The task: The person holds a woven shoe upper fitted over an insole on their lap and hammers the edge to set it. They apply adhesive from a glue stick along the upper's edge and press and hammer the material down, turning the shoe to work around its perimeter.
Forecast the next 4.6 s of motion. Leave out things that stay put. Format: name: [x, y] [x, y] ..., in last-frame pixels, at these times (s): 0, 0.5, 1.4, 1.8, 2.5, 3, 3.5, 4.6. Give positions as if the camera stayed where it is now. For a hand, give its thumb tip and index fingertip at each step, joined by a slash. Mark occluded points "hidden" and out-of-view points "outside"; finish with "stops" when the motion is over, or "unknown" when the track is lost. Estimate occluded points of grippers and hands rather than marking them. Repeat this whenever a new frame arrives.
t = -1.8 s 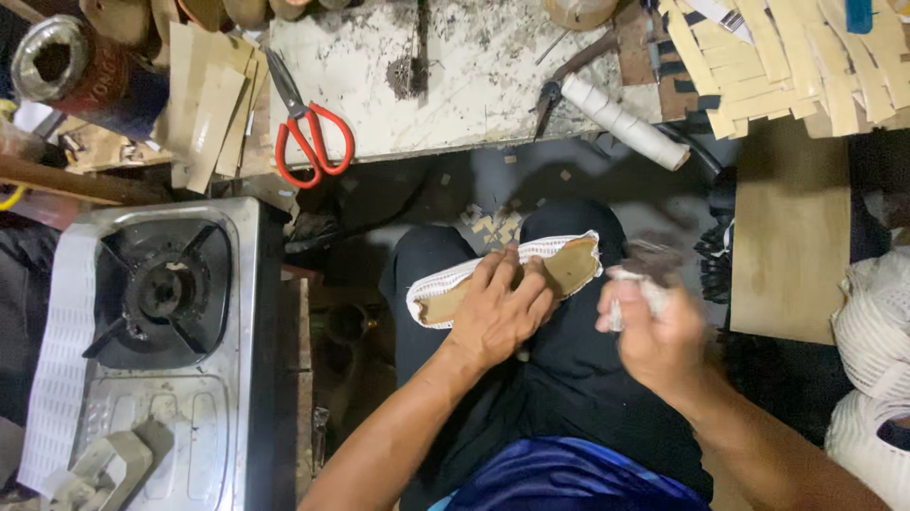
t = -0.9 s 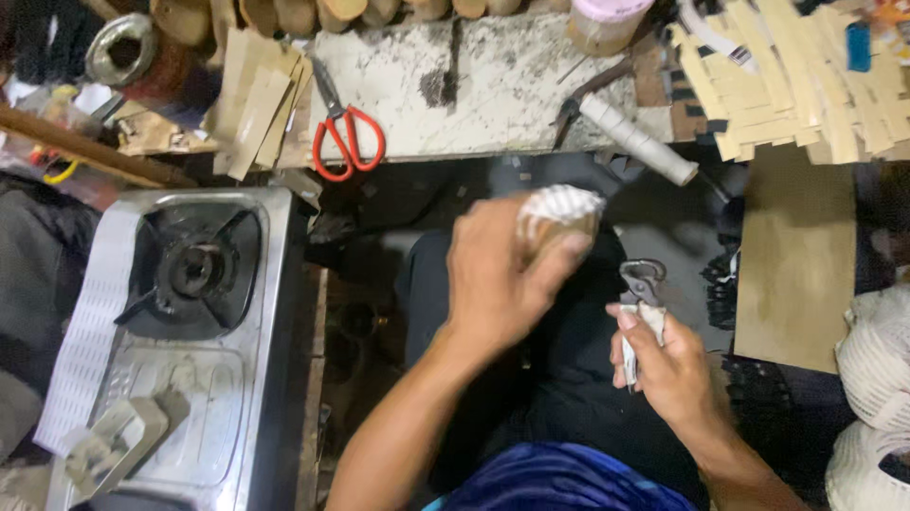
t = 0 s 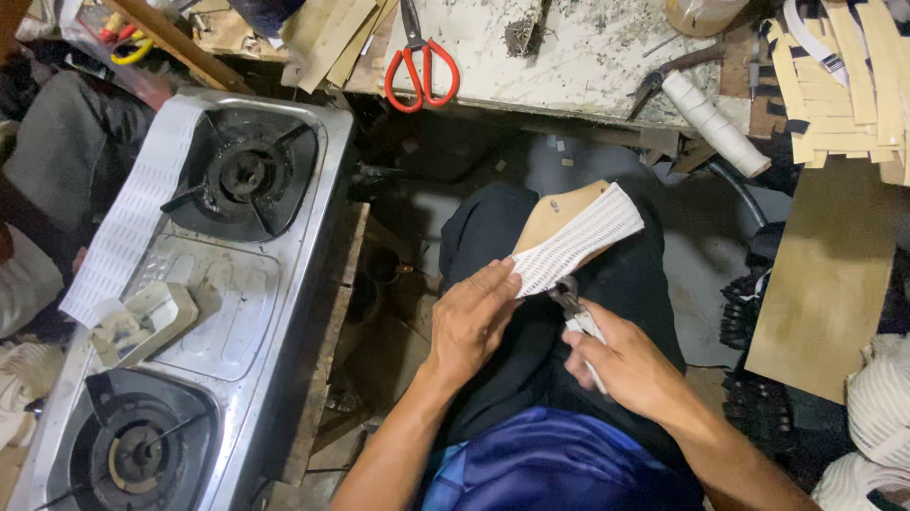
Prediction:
white woven shoe on a last: [560, 248] [563, 250] [559, 240] [557, 228] [563, 231] stops
metal pincers with white wrapped handles: [580, 324] [572, 332] [556, 306] [542, 291] [569, 303] [572, 295] [560, 279] [578, 281]
left hand: [516, 302]/[515, 277] [523, 301]/[523, 279] [516, 289]/[513, 269] [521, 269]/[527, 240] [526, 277]/[533, 240] [529, 282]/[537, 244] [526, 261]/[535, 227] [531, 263]/[542, 229]
right hand: [573, 336]/[564, 311] [569, 346]/[563, 317] [553, 324]/[554, 290] [550, 321]/[555, 285] [566, 312]/[555, 296] [579, 314]/[566, 275] [571, 302]/[570, 273] [574, 291]/[571, 259]

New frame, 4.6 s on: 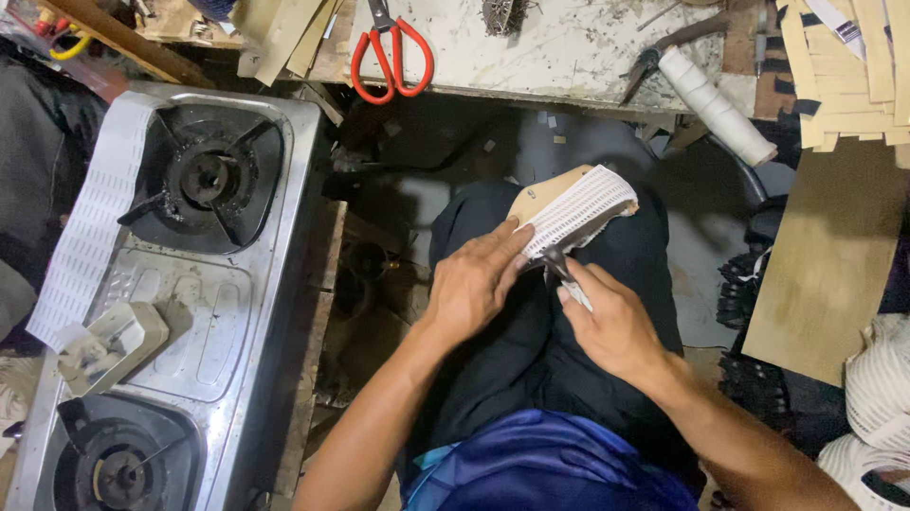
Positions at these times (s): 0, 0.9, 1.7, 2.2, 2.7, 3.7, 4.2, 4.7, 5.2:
metal pincers with white wrapped handles: [567, 281] [595, 279] [604, 296] [602, 285] [550, 311] [572, 295] [569, 286] [584, 289] [571, 295]
left hand: [517, 264]/[528, 228] [528, 264]/[542, 219] [535, 289]/[554, 243] [536, 276]/[548, 235] [535, 269]/[543, 232] [530, 271]/[544, 232] [536, 252]/[535, 222] [539, 255]/[552, 219] [550, 241]/[544, 223]
right hand: [564, 293]/[560, 258] [588, 289]/[581, 266] [582, 298]/[590, 268] [580, 290]/[585, 261] [554, 320]/[535, 312] [567, 308]/[557, 278] [574, 299]/[569, 270] [580, 296]/[564, 273] [567, 303]/[557, 284]

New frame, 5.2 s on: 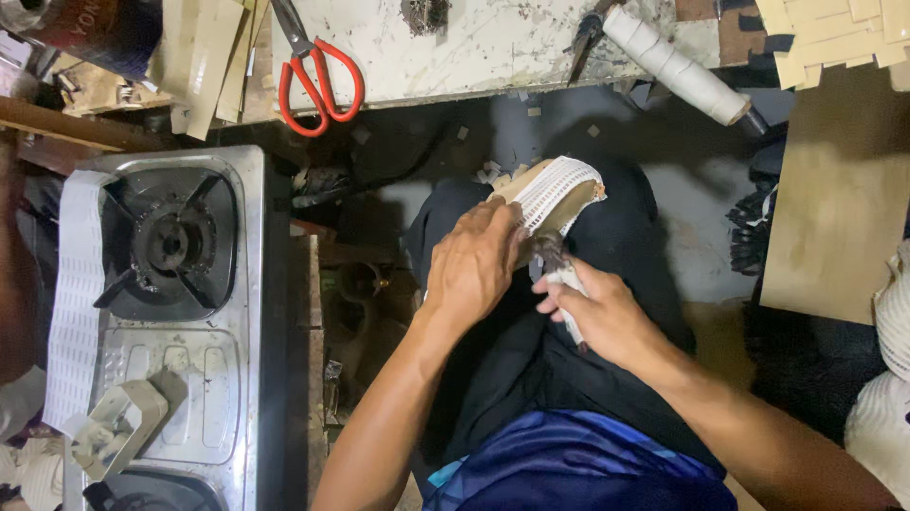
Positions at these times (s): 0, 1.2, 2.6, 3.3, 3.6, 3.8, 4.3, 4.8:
metal pincers with white wrapped handles: [560, 280] [589, 265] [587, 272] [560, 292] [605, 298] [599, 297] [565, 307] [528, 320]
left hand: [521, 234]/[512, 215] [518, 235]/[508, 218] [528, 267]/[528, 228] [522, 249]/[519, 219] [510, 227]/[510, 211] stops
right hand: [556, 290]/[544, 270] [572, 273]/[565, 246] [562, 248]/[590, 232] [565, 269]/[561, 254] [625, 267]/[611, 255] [636, 298]/[634, 256] [594, 300]/[586, 287] [549, 310]/[538, 307]

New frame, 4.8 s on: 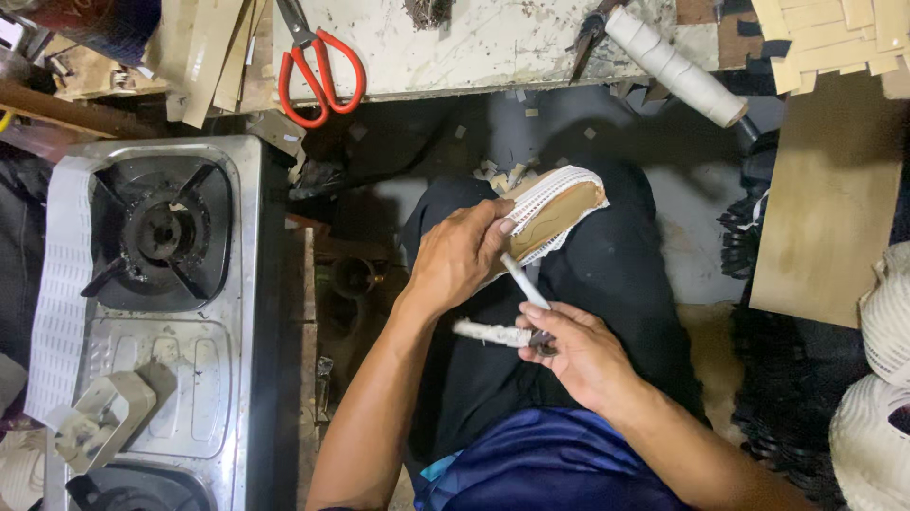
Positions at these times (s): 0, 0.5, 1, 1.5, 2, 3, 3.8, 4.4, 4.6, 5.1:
metal pincers with white wrapped handles: [523, 319] [533, 313] [542, 307] [546, 302] [556, 299] [582, 344] [587, 280] [604, 267] [594, 270] [588, 264]
left hand: [508, 223]/[509, 209] [509, 226]/[509, 209] [509, 226]/[509, 210] [510, 225]/[510, 208] [506, 238]/[511, 217] [527, 259]/[524, 242] [529, 274]/[534, 252] stops
right hand: [544, 310]/[533, 306] [551, 295]/[535, 299] [555, 292]/[538, 297] [559, 286]/[541, 291] [575, 281]/[559, 282] [575, 277]/[554, 273] [606, 222]/[601, 240] [602, 220]/[603, 237] [613, 226]/[607, 231] [605, 226]/[604, 226]

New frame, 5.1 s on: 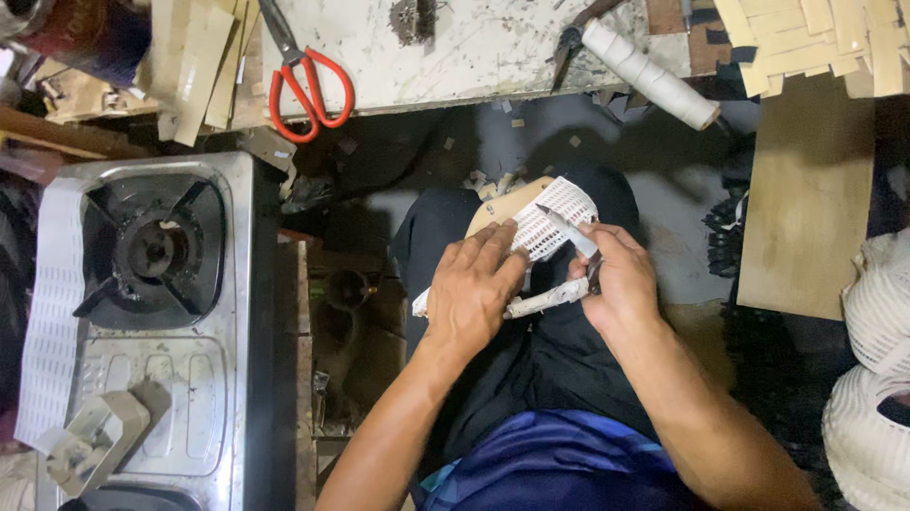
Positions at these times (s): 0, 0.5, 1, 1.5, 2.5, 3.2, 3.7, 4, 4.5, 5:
white woven shoe on a last: [522, 234] [522, 232] [522, 233] [516, 233] [481, 321] [556, 300] [542, 308] [547, 309] [543, 299] [569, 310]
metal pincers with white wrapped handles: [576, 267] [588, 263] [586, 277] [587, 270] [675, 379] [662, 322] [613, 347] [601, 343] [662, 316] [643, 281]
left hand: [513, 278]/[519, 254] [512, 280]/[520, 254] [512, 281]/[518, 256] [510, 270]/[512, 248] [457, 288]/[431, 231] [525, 240]/[537, 212] [497, 244]/[520, 230] [504, 263]/[522, 234] [551, 261]/[535, 214] [599, 277]/[574, 210]
right hand: [590, 229]/[589, 229] [599, 222]/[590, 228] [602, 231]/[596, 243] [608, 231]/[596, 232] [653, 411]/[600, 322] [653, 335]/[642, 301] [593, 377]/[590, 327] [585, 371]/[578, 331] [631, 336]/[607, 286] [657, 309]/[627, 267]

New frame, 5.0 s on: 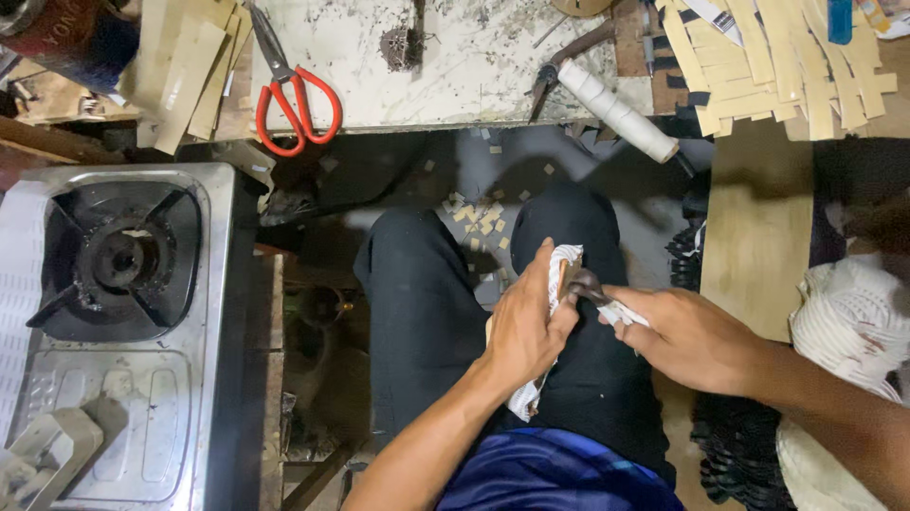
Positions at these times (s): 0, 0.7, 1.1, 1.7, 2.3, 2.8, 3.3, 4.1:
metal pincers with white wrapped handles: [609, 305] [598, 290] [592, 290] [584, 305] [603, 307] [586, 306] [595, 321] [589, 302]
left hand: [568, 300]/[546, 237] [579, 306]/[553, 238] [569, 299]/[546, 232] [549, 288]/[546, 237] [550, 289]/[549, 240] [543, 285]/[543, 239] [554, 296]/[543, 241] [557, 280]/[554, 235]
right hand: [621, 331]/[593, 292] [637, 312]/[616, 288] [629, 314]/[589, 271] [598, 322]/[583, 282] [619, 325]/[592, 276] [627, 318]/[578, 273] [597, 341]/[585, 292] [604, 327]/[587, 275]

